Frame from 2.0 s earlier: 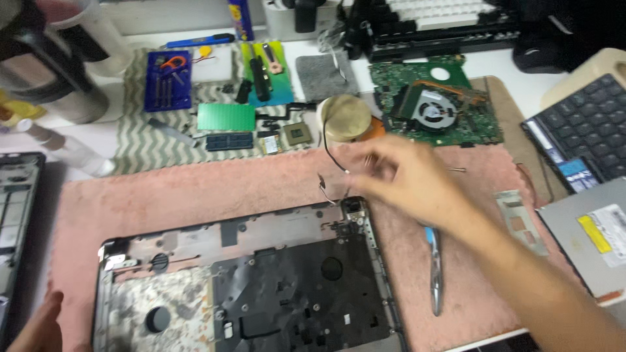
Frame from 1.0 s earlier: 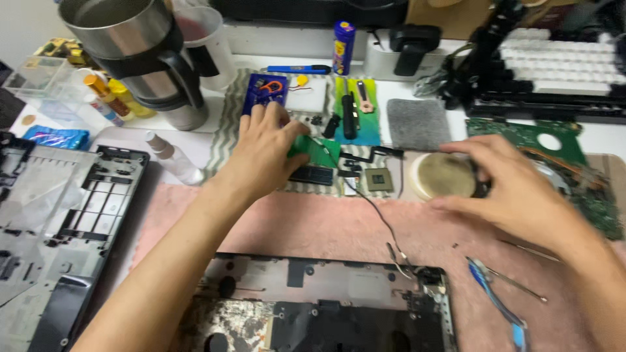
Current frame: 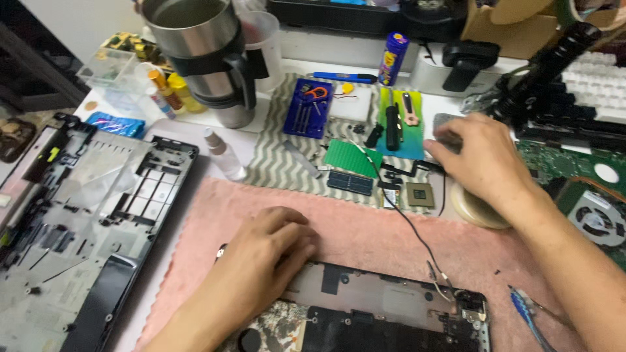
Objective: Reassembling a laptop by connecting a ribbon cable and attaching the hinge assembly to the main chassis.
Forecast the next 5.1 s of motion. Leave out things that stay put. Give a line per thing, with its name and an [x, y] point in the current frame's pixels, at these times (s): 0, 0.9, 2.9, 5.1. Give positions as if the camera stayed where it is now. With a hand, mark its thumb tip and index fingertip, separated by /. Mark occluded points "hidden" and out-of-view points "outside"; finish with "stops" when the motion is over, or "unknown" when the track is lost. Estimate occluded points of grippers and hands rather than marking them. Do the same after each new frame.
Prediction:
laptop bottom case: [83, 235] [83, 235] hidden [66, 244]
green laptop motherboard: [582, 196] [582, 196] [615, 210] hidden
small silver screwdriver: [459, 153] [400, 162] hidden hidden
left hand: [315, 249]/[316, 243] [309, 252]/[307, 252] [319, 190]/[313, 187] [131, 330]/[104, 338]
right hand: [424, 151]/[432, 146] [376, 178]/[379, 169] [619, 283]/[620, 274] unknown

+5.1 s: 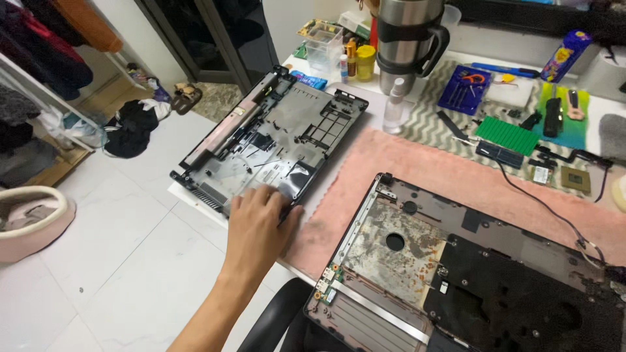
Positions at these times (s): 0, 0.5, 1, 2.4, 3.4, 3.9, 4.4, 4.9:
black Acer laptop chassis with screen lid: [469, 284] [469, 284] [469, 284] [530, 136] [441, 301] [425, 293] [427, 260] [427, 260]
laptop bottom case: [269, 147] [267, 83] [255, 146] [272, 149] stops
small silver screwdriver: hidden hidden hidden outside hidden hidden hidden [582, 141]
left hand: [300, 213]/[285, 211] [232, 128]/[222, 141] [293, 213]/[282, 213] [398, 105]/[362, 138] [312, 165]/[359, 185] [328, 239]/[340, 197] [412, 235]/[427, 219] [599, 248]/[573, 223]

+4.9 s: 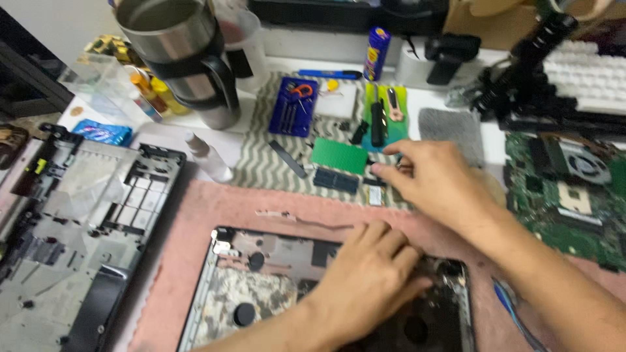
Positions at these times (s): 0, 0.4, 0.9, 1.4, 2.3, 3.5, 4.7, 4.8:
green ridged rectangular tray: [339, 156] [346, 152] [307, 159] [298, 154] stops
thin black cable: [318, 224] [317, 244] [299, 277] [279, 316] hidden [425, 248] hidden hidden
small silver screwdriver: [403, 166] [397, 140] [406, 148] [415, 155] hidden [460, 316] hidden hidden
left hand: [432, 289]/[409, 265] [424, 278]/[408, 279] [427, 300]/[423, 294] [428, 309]/[434, 292] [436, 302]/[436, 296] [420, 247]/[416, 239] [479, 332]/[481, 322] [476, 332]/[479, 321]
right hand: [376, 174]/[385, 157] [370, 151]/[372, 154] [324, 152]/[328, 158] [390, 163]/[388, 162] outside/[490, 340] [456, 335]/[452, 312] [519, 241]/[528, 227] [503, 231]/[524, 216]

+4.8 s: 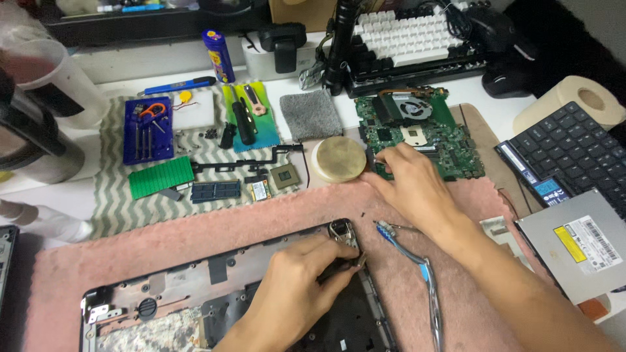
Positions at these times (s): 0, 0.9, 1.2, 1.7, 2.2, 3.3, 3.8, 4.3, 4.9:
round beige container: [339, 159] [336, 158] [387, 93] [343, 160] stops
cooling fan with copper heat pipe: [403, 108] [403, 108] [406, 108] [409, 108] [448, 57] [400, 161] [439, 130] [432, 110] [424, 118]
small silver screwdriver: hidden hidden hidden hidden [476, 49] [461, 172] [484, 155] hidden hidden
small dark magnetic ball: hidden hidden hidden hidden hidden hidden hidden [293, 209] [274, 341]
left hand: [357, 274]/[355, 264] [355, 264]/[345, 259] [354, 263]/[341, 258] [355, 264]/[343, 256] [356, 263]/[343, 256] [367, 223]/[356, 193] [326, 221]/[321, 214] [296, 225]/[295, 213] outside/[274, 338]
right hand: [366, 181]/[377, 164] [329, 195]/[335, 150] [388, 115]/[388, 109] [400, 133]/[409, 110] [461, 57]/[464, 45] [433, 178]/[444, 189] [462, 154]/[481, 156] [448, 138]/[446, 125] [322, 270]/[317, 223]

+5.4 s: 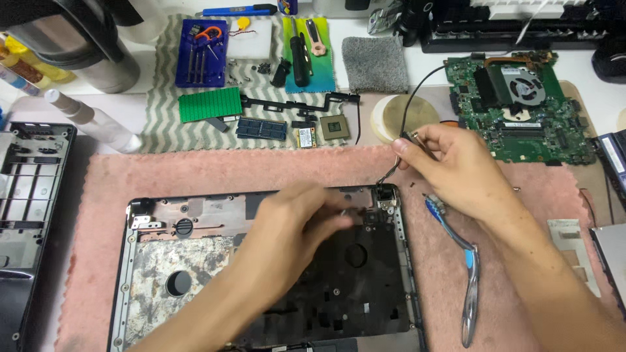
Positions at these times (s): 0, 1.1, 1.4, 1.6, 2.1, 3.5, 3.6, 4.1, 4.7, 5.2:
thin black cable: [409, 103] [351, 164] [266, 170] stops
small silver screwdriver: [423, 145] [391, 160] [396, 216] [394, 293] hidden [266, 65] [269, 64] [259, 51] [78, 191] [86, 202]
small dark magnetic ball: [346, 212] [299, 229] [319, 253] [333, 271] [374, 319] [125, 223] [120, 217] [112, 177] [101, 199] [101, 199]
left hand: [350, 227]/[350, 214] [304, 240]/[308, 234] [348, 265]/[350, 254] [377, 306]/[373, 283] [379, 338]/[375, 279] [138, 239]/[141, 219] [134, 233]/[135, 211] [120, 191]/[126, 171] [92, 247]/[102, 225] [123, 246]/[114, 219]
right hand: [397, 147]/[404, 167] [362, 191]/[357, 156] [380, 243]/[366, 223] [384, 301]/[361, 295] [414, 275]/[407, 269] [261, 78]/[271, 76] [264, 77]/[275, 74] [248, 64]/[256, 59] [69, 205]/[76, 194] [80, 222]/[86, 213]

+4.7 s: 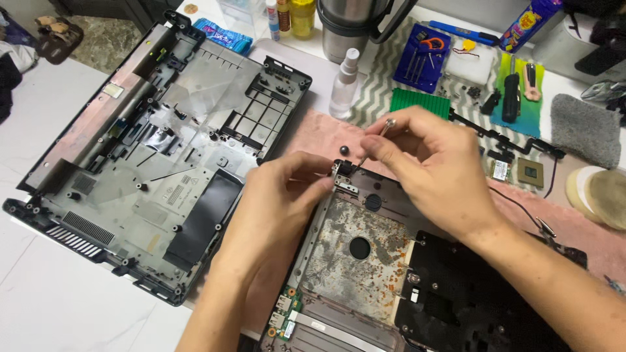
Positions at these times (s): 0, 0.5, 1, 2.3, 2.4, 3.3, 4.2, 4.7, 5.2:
small silver screwdriver: [378, 140] [364, 150] [356, 153] [364, 170] [363, 182] [362, 161] [358, 156] stops
left hand: [335, 186]/[338, 171] [352, 195]/[349, 170] [353, 191]/[350, 181] [352, 194]/[350, 179] [353, 196]/[350, 179] [354, 190]/[349, 181] [320, 155]/[326, 149] [332, 162]/[326, 163] [309, 160]/[321, 171]
right hand: [366, 148]/[369, 141] [350, 163]/[358, 158] [358, 164]/[338, 141] [342, 172]/[347, 145] [352, 165]/[355, 142] [364, 163]/[367, 119] [352, 167]/[361, 140] [346, 164]/[355, 138] [353, 160]/[353, 137]

